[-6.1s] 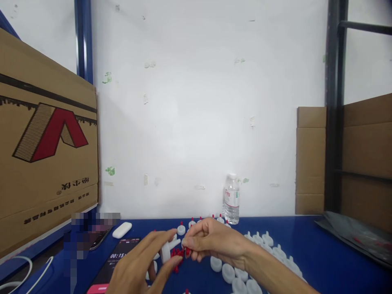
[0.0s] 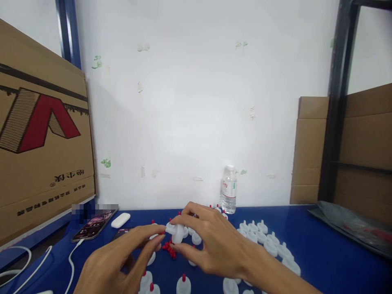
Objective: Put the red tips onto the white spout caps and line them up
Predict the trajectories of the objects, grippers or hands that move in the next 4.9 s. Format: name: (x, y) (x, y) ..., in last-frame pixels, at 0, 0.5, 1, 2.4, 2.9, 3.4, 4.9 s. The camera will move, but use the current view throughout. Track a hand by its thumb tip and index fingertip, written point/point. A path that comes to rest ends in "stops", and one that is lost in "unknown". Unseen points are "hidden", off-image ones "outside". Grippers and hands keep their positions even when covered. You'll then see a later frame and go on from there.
white spout cap: (176, 233) (176, 232) (177, 232) (228, 219) stops
small red tip: hidden hidden (163, 232) (229, 213) stops
white spout cap: hidden hidden hidden hidden (190, 241) (145, 231) (159, 246)
right hand: (175, 248)/(167, 224) (178, 245)/(164, 218) (180, 244)/(164, 214) (239, 219)/(243, 220) (196, 234)/(194, 234) (177, 252)/(173, 256) unknown

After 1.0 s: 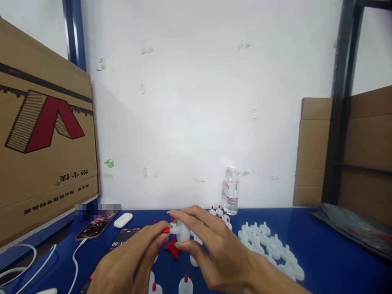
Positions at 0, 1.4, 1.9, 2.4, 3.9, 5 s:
white spout cap: (181, 232) (231, 220) stops
small red tip: (166, 231) (232, 214) stops
white spout cap: hidden hidden (192, 241) (149, 231) (162, 245) (164, 252)
right hand: (183, 244)/(168, 214) (241, 220)/(245, 221) (198, 234)/(197, 234) (179, 252)/(176, 256) unknown

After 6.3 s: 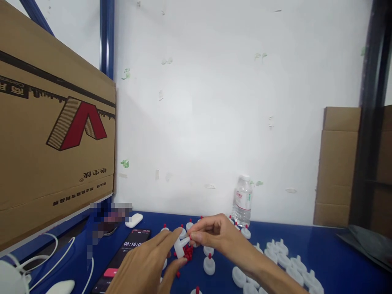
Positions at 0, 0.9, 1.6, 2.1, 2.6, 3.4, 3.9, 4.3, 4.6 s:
white spout cap: (180, 247) (185, 249) (194, 215) (194, 220) stops
small red tip: (190, 238) hidden hidden (194, 214) stops
white spout cap: hidden hidden hidden hidden hidden (230, 242) (225, 254) (226, 249) (229, 248)
right hand: (192, 239)/(187, 238) (199, 244)/(197, 241) (191, 212)/(192, 207) (217, 224)/(217, 224) (238, 275)/(229, 264) (229, 248)/(220, 235) (221, 260)/(220, 232) (225, 254)/(221, 232) (224, 256)/(227, 236)

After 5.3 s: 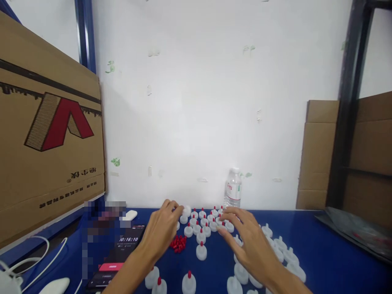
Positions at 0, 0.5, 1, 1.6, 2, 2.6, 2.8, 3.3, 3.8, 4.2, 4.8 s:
white spout cap: (186, 211) (170, 222) (170, 226) hidden hidden (169, 226) stops
white spout cap: hidden hidden hidden (236, 246) (222, 235) (217, 237) (221, 235) (219, 244) (167, 209) (169, 213) (170, 218)
small red tip: hidden hidden hidden hidden hidden (209, 234) (210, 234) (210, 242) hidden hidden hidden
left hand: (177, 214)/(185, 213) (156, 221)/(167, 223) (163, 219)/(174, 216) (182, 238)/(181, 242) (187, 229)/(190, 232) (211, 234)/(217, 233) (210, 234)/(216, 233) (213, 239)/(212, 261) (165, 205)/(169, 208) (155, 219)/(170, 213) (165, 214)/(176, 211)
right hand: (222, 228)/(220, 221) (229, 226)/(229, 232) (231, 232)/(232, 240) (231, 244)/(229, 245) (222, 236)/(212, 229) (217, 244)/(212, 224) (218, 241)/(216, 220) (217, 252)/(213, 239) (221, 235)/(218, 245) (216, 244)/(215, 255) (210, 265)/(202, 253)

